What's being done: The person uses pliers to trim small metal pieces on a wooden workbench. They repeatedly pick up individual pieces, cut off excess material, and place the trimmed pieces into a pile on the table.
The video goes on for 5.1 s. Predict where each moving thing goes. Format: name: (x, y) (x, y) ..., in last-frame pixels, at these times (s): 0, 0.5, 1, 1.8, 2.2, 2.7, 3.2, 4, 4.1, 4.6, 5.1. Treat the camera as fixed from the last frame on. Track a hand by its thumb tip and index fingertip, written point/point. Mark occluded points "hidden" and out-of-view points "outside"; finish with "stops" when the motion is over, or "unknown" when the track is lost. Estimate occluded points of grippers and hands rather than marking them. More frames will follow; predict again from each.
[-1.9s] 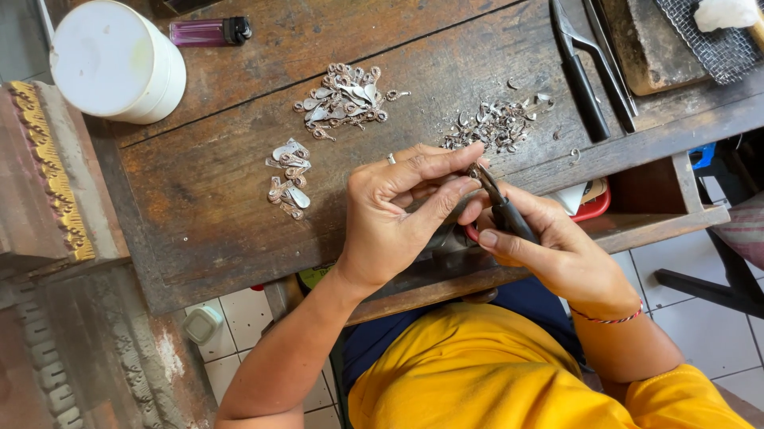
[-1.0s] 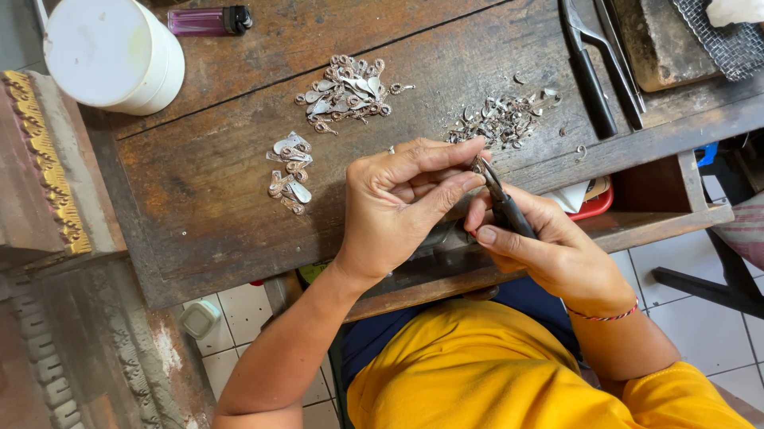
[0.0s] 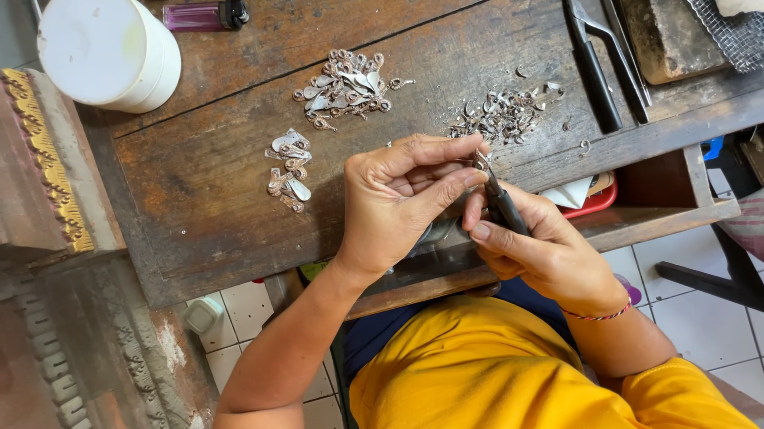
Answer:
black-handled cutting pliers: (504, 204) (515, 209) (507, 21) (515, 118) (517, 117) (507, 140) (516, 136) (531, 129) (513, 160) (504, 174) (511, 172)
small teardrop metal piece: (476, 160) (412, 124) (392, 93) (391, 98) (392, 101) (425, 118) (436, 112) (418, 122) (421, 126) (434, 138) (438, 143)
left hand: (474, 176)/(474, 144) (397, 119)/(409, 99) (394, 113)/(392, 79) (381, 113)/(391, 112) (380, 117)/(395, 111) (424, 138)/(425, 124) (430, 136)/(431, 116) (411, 139)/(407, 111) (418, 144)/(411, 116) (429, 152)/(425, 126) (435, 154)/(432, 132)
right hand: (477, 227)/(472, 228) (483, 228)/(475, 214) (482, 18)/(501, 5) (500, 105)/(476, 76) (495, 104)/(480, 83) (509, 123)/(461, 100) (517, 122)/(479, 88) (496, 160)/(485, 140) (485, 191)/(469, 180) (479, 204)/(457, 190) (481, 198)/(461, 190)

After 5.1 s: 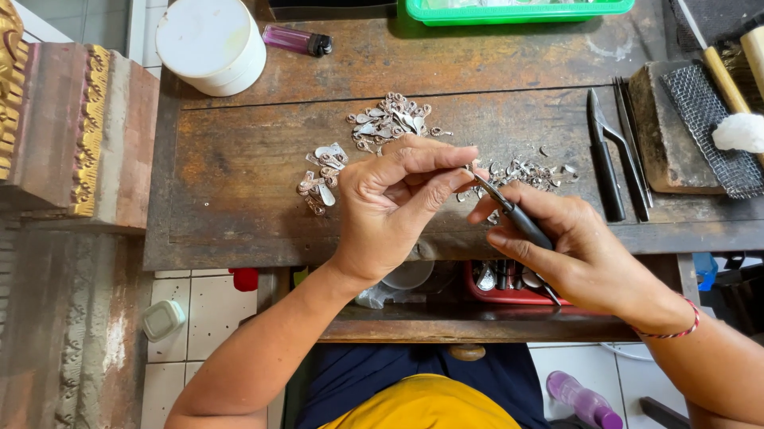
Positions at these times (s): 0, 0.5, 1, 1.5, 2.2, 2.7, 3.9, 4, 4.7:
black-handled cutting pliers: (523, 222) (517, 223) (521, 225) (525, 223) (510, 224) (513, 220) (540, 185) (536, 186) (523, 188)
small teardrop metal piece: (470, 168) (470, 165) (472, 166) (476, 173) (471, 166) (473, 166) (443, 129) (444, 131) (469, 160)
left hand: (465, 178)/(469, 156) (465, 176)/(465, 154) (465, 179)/(468, 156) (468, 186)/(469, 161) (467, 181)/(467, 157) (468, 180)/(469, 155) (432, 142)/(443, 119) (438, 141)/(447, 124) (460, 162)/(468, 152)
right hand: (491, 239)/(475, 228) (487, 236)/(476, 233) (493, 247)/(469, 230) (495, 242)/(474, 226) (482, 241)/(473, 239) (486, 238)/(475, 240) (534, 175)/(521, 152) (532, 173)/(517, 153) (531, 172)/(504, 145)

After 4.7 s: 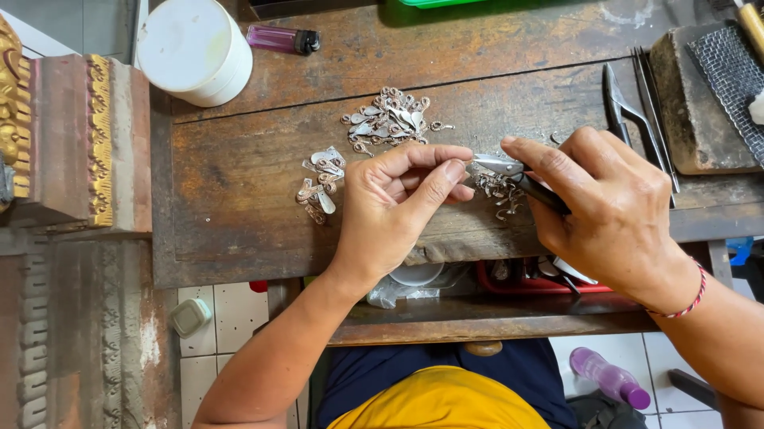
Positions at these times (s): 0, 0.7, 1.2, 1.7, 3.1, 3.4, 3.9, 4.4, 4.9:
black-handled cutting pliers: (531, 186) (531, 190) (527, 190) (525, 196) (543, 178) stops
small teardrop metal piece: (469, 164) (457, 155) (457, 160) (458, 165) (441, 151) (439, 138) (417, 124) (414, 122) hidden
left hand: (459, 168)/(468, 156) (447, 161)/(461, 139) (446, 161)/(453, 148) (449, 165)/(457, 152) (432, 151)/(436, 145) (437, 150)/(437, 136) (427, 138)/(386, 112) (415, 135)/(414, 109) (300, 92)/(286, 42)
right hand: (539, 168)/(508, 142) (541, 181)/(503, 152) (544, 176)/(500, 150) (549, 180)/(502, 156) (546, 169)/(521, 134) (558, 163)/(527, 130) (552, 173)/(523, 135) (552, 169)/(520, 137) (549, 167)/(520, 137)

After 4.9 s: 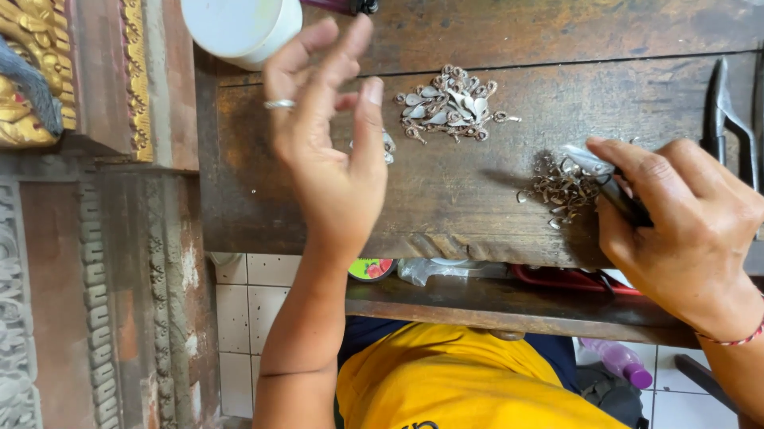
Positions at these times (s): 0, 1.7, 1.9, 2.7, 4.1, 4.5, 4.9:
black-handled cutting pliers: (616, 189) outside outside (751, 193) outside (684, 205) (649, 219)
bunch of small silver pieces: (387, 145) (352, 152) (353, 152) hidden hidden hidden hidden
small hooked metal piece: hidden hidden hidden hidden (608, 190) (578, 149) (587, 152)
left hand: (365, 83)/(359, 34) (379, 147)/(374, 146) (382, 152)/(375, 154) unknown
right hand: (621, 178)/(597, 142) outside outside (708, 206)/(683, 154) (715, 166)/(733, 146) (629, 223)/(614, 197) (601, 236)/(587, 210)

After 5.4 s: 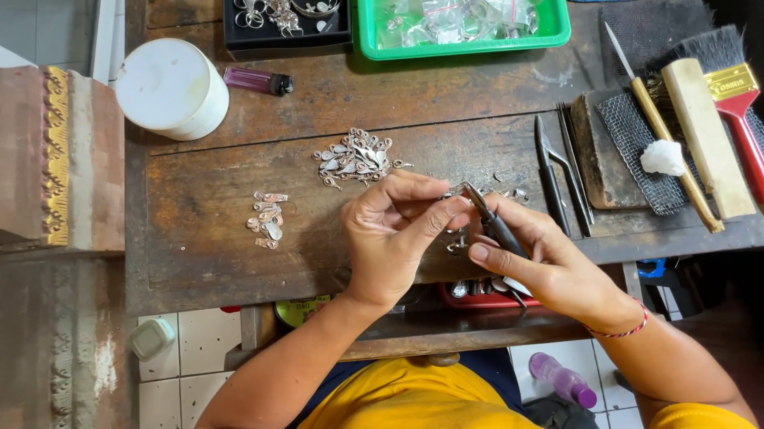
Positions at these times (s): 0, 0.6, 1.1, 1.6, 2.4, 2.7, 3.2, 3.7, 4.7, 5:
left hand: (457, 208)/(443, 194) (468, 215)/(454, 204) (455, 203)/(450, 176) (446, 192)/(441, 180) (447, 193)/(441, 183) (445, 190)/(440, 183) (444, 191)/(441, 194) (451, 197)/(452, 213) stops
right hand: (471, 249)/(469, 244) (477, 251)/(469, 245) (474, 252)/(475, 255) (475, 254)/(468, 251) (473, 255)/(463, 252) (473, 257)/(468, 259) (474, 258)/(470, 259) (475, 262)/(468, 261) (474, 259)/(461, 252) (471, 259)/(461, 256)

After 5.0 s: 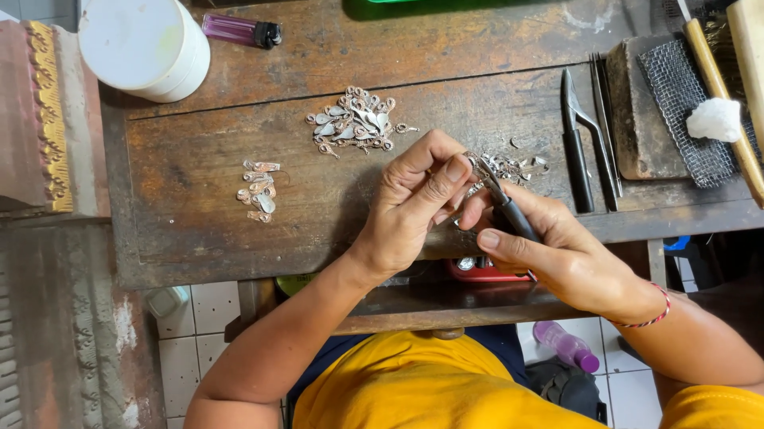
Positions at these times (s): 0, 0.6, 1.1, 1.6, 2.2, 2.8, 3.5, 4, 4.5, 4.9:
black-handled cutting pliers: (511, 212) (516, 217) (514, 213) (510, 212) (511, 216) (516, 217) (516, 214) (518, 212) (527, 215) (525, 212)
small hooked metal piece: (472, 160) (472, 162) (475, 162) (473, 161) (475, 163) (478, 171) (480, 168) (480, 165) (484, 170) (483, 163)
left hand: (460, 167)/(465, 184) (460, 168)/(461, 189) (464, 170)/(465, 189) (464, 167)/(466, 184) (468, 171)/(466, 190) (468, 177)/(469, 199) (472, 176)/(471, 201) (470, 172)/(467, 196) (475, 176)/(468, 197) (477, 180)/(474, 157)
right hand: (481, 236)/(469, 233) (485, 239)/(471, 234) (484, 234)/(470, 233) (480, 235)/(470, 232) (484, 241)/(470, 235) (485, 247)/(472, 235) (485, 241)/(474, 236) (490, 238)/(483, 239) (497, 241)/(493, 243) (492, 232)/(490, 231)

